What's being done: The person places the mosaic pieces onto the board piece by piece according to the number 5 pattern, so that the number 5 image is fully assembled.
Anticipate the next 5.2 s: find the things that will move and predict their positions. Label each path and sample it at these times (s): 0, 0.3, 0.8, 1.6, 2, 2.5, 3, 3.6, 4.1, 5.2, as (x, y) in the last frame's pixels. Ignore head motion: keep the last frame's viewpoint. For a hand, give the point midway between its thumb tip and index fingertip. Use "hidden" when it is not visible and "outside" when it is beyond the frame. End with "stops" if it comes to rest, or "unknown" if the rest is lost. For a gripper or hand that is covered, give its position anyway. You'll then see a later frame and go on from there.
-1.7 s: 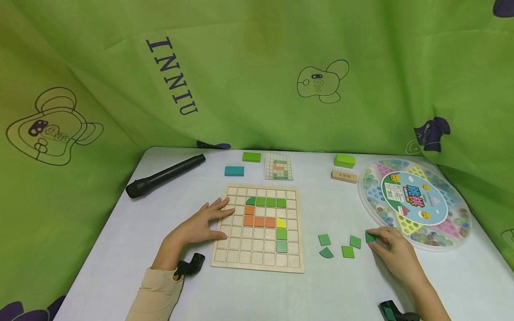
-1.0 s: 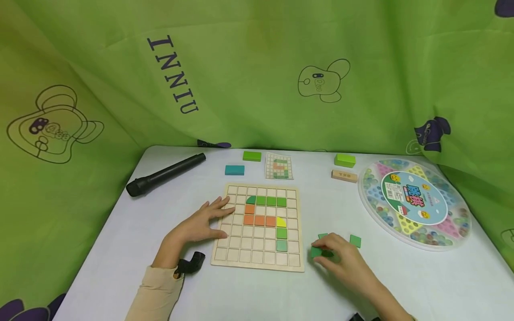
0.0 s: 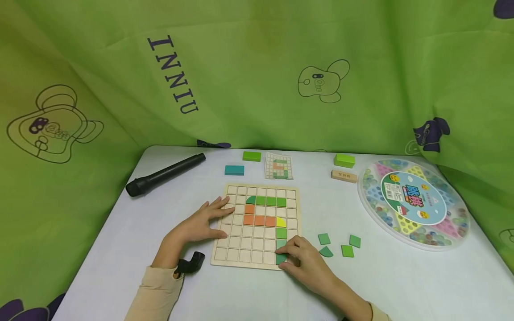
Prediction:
mint green square tile: (324, 239) (324, 239) (324, 239) (310, 240) (266, 268) (270, 258) stops
bright green square tile: (347, 251) (347, 251) (347, 251) (347, 251) (347, 251) (347, 251) (347, 251) (348, 250) (349, 249) (266, 257)
right hand: (277, 262) (279, 261) (321, 240) (310, 244) (269, 271) (271, 263) (271, 261) (316, 250) (347, 251) (264, 259)

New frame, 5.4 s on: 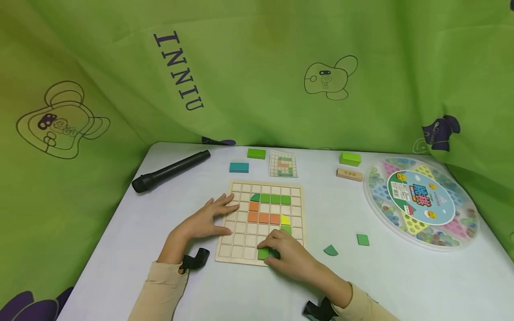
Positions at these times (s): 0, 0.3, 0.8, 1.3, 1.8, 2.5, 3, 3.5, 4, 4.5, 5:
green quarter-circle tile: (331, 251) (331, 251) (331, 251) (327, 250) (266, 259) (252, 254) stops
mint green square tile: (363, 240) (363, 240) (363, 240) (363, 240) (363, 240) (363, 240) (363, 240) (363, 240) (363, 240) (363, 239) (316, 237)
right hand: (260, 256) (260, 256) (312, 247) (325, 253) (265, 262) (249, 257) (247, 257) (249, 256) (309, 240) (365, 240) (320, 240)

